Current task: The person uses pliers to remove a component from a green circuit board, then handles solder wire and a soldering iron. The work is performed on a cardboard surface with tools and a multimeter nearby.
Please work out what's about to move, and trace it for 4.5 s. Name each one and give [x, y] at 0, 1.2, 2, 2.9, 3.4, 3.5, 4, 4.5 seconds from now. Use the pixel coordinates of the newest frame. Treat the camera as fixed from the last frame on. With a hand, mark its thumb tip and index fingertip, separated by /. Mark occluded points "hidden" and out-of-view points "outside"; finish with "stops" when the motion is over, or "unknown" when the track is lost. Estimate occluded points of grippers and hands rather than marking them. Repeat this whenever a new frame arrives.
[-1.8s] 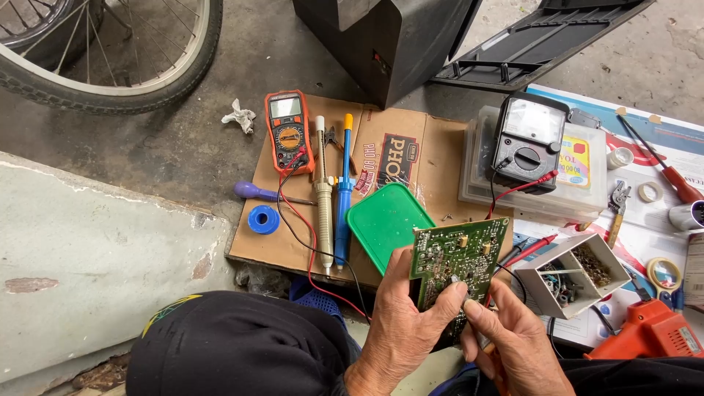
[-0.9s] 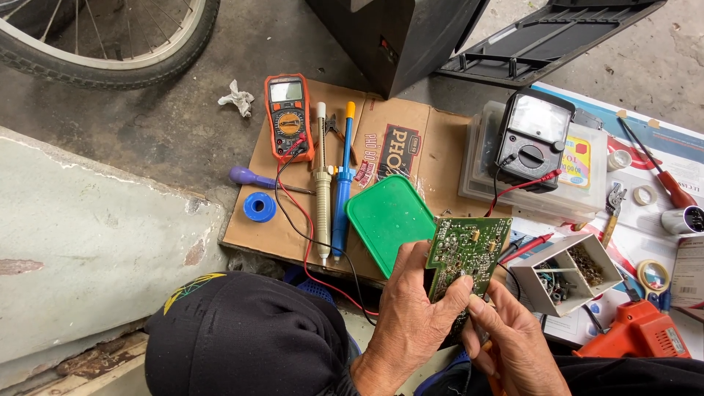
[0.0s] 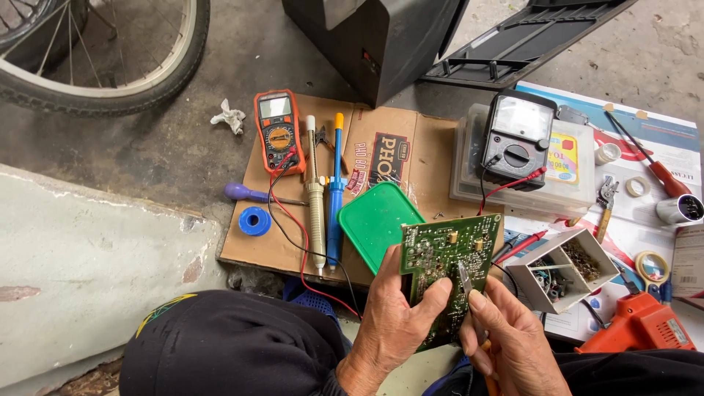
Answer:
green circuit board with heatsink: [445, 273] [450, 278] [432, 281] [440, 283] [450, 284] [451, 284] [446, 276] [437, 270]
orange-handled knife: [480, 330] [481, 334] [499, 328] [513, 314] [494, 328] [485, 330] [470, 332] [461, 328]
left hand: [442, 280]/[434, 256] [449, 287]/[436, 257] [422, 269]/[416, 245] [426, 269]/[420, 244] [441, 281]/[432, 242] [440, 282]/[437, 252] [436, 284]/[435, 248] [421, 277]/[417, 242]
right hand: [470, 295]/[458, 274] [468, 302]/[458, 269] [493, 295]/[478, 269] [515, 324]/[497, 303] [495, 322]/[485, 294] [487, 326]/[482, 295] [475, 333]/[487, 287] [456, 347]/[469, 301]

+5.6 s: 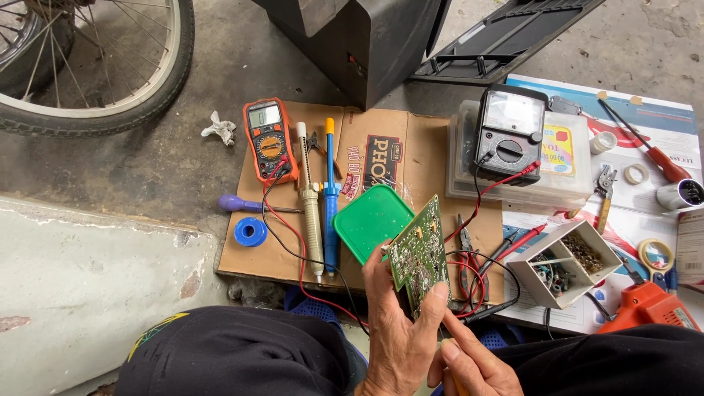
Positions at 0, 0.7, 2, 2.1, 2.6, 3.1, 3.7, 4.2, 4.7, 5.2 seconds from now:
green circuit board with heatsink: [421, 262] [430, 254] [375, 237] [377, 238] [384, 239] stops
orange-handled knife: [448, 363] [451, 367] [409, 275] [409, 277] [406, 271] [401, 276] [400, 275] [404, 272] [404, 285] [408, 291]
left hand: [437, 289]/[410, 254] [439, 278]/[417, 265] [355, 267]/[358, 282] [355, 270]/[357, 273] [365, 270]/[363, 254] [366, 268]/[358, 246] [380, 264]/[383, 254] [390, 263]/[362, 243] [386, 261]/[378, 248] [385, 265]/[374, 248]
right hand: [445, 350]/[441, 307] [444, 342]/[447, 301] [388, 275]/[385, 240] [393, 278]/[388, 241] [401, 281]/[393, 243] [392, 286]/[388, 252] [394, 281]/[385, 250] [398, 275]/[395, 261] [395, 269]/[393, 291] [397, 267]/[391, 282]

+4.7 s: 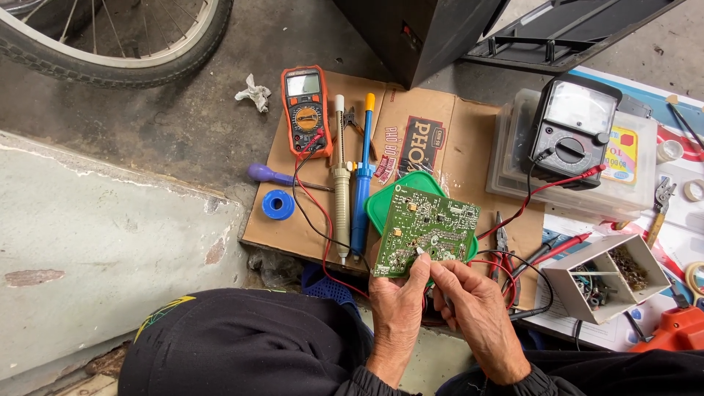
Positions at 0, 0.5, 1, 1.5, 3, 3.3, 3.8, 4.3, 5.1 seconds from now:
orange-handled knife: [440, 284] [444, 290] [446, 290] [446, 293] [454, 308] [457, 305] [456, 310] [455, 311] [474, 296]
left hand: [423, 256]/[414, 241] [422, 260]/[410, 241] [423, 255]/[411, 236] [421, 254]/[407, 235] [420, 257]/[404, 231] [424, 251]/[409, 223] [417, 256]/[406, 235] [418, 257]/[427, 268] [422, 258]/[410, 232]
right hand: [432, 265]/[426, 288] [433, 263]/[425, 278] [433, 258]/[436, 283] [429, 257]/[437, 287] [432, 261]/[430, 282] [438, 259]/[443, 288] [436, 261]/[427, 281] [435, 264]/[442, 291] [446, 272]/[446, 281]

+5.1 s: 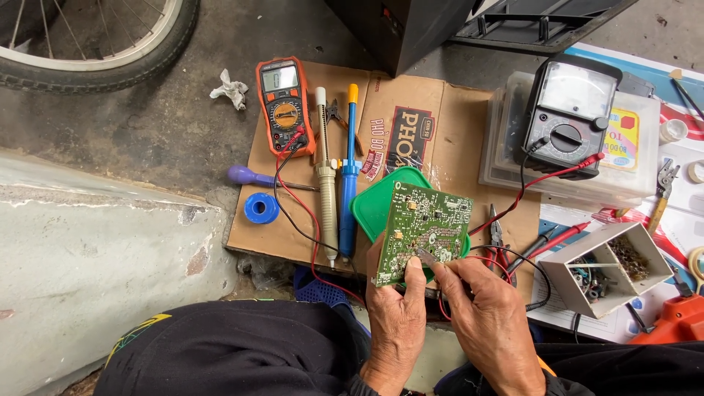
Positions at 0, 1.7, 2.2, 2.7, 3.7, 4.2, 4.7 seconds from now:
green circuit board with heatsink: [425, 232] [399, 254] [378, 243] [361, 233] [415, 291] [435, 308] [445, 314]
orange-handled knife: [468, 295] [494, 281] [553, 242] [585, 219] stops
red-handled needle-nose pliers: [497, 244] [497, 244] [497, 244] [483, 226] [637, 361] [557, 368] [488, 374]
left hand: [410, 261]/[397, 234] [408, 273]/[391, 251] unknown
right hand: [436, 273]/[437, 282] [510, 259]/[461, 278] [565, 236]/[579, 221] [476, 234]/[492, 230] [566, 369]/[550, 351] unknown

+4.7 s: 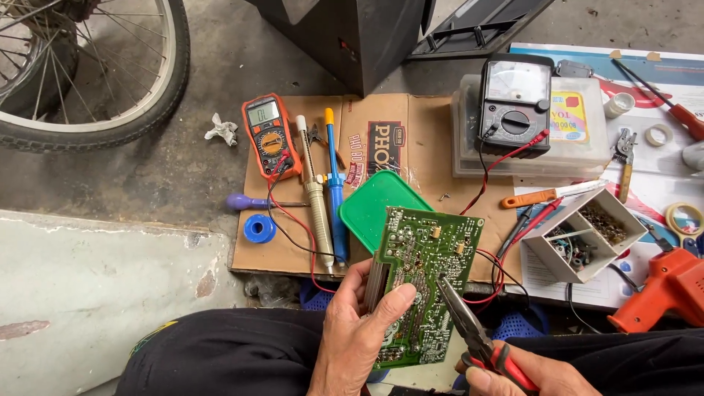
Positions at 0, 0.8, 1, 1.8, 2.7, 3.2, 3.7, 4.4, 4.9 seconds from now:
green circuit board with heatsink: [424, 286] [429, 284] [429, 289] [431, 300] [434, 292] [434, 289] [431, 284] [431, 284] [415, 237]
red-handled needle-nose pliers: [480, 343] [479, 340] [478, 338] [481, 339] [484, 345] [482, 347] [482, 345] [486, 345] [450, 298]
left hand: [407, 290]/[395, 267] [417, 300]/[395, 269] [416, 300]/[400, 271] [412, 291]/[412, 278] [416, 296]/[407, 272] [421, 300]/[407, 274] [423, 303]/[405, 272] [419, 306]/[403, 274] [404, 255]/[387, 215]
right hand: [470, 372]/[457, 370] [470, 365]/[483, 395] [469, 362]/outside [472, 362]/[482, 395] [475, 369]/outside [476, 374]/outside [474, 370]/outside [475, 367]/outside [431, 306]/[457, 344]

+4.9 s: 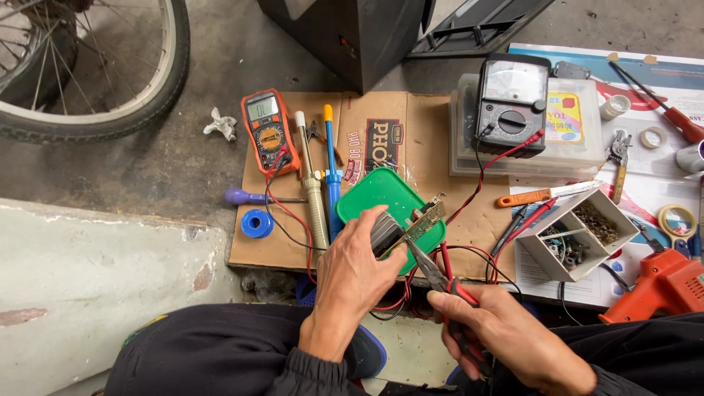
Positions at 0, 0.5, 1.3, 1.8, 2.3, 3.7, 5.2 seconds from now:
green circuit board with heatsink: [412, 229] [417, 224] [416, 224] [417, 225] [416, 224] [417, 250] [445, 260]
red-handled needle-nose pliers: [445, 288] [443, 283] [443, 283] [444, 284] [444, 282] [503, 272] [476, 329]
left hand: [402, 246]/[385, 208] [401, 239]/[385, 198] [403, 239]/[386, 200] [404, 240]/[388, 205] [404, 240]/[387, 208] [418, 256]/[389, 221] [434, 278]/[416, 237]
right hand: [427, 296]/[451, 333] [424, 285]/[444, 319] [426, 288]/[447, 325] [427, 289]/[450, 326] [426, 287]/[452, 327] [490, 274]/[478, 297] [468, 352]/[476, 389]

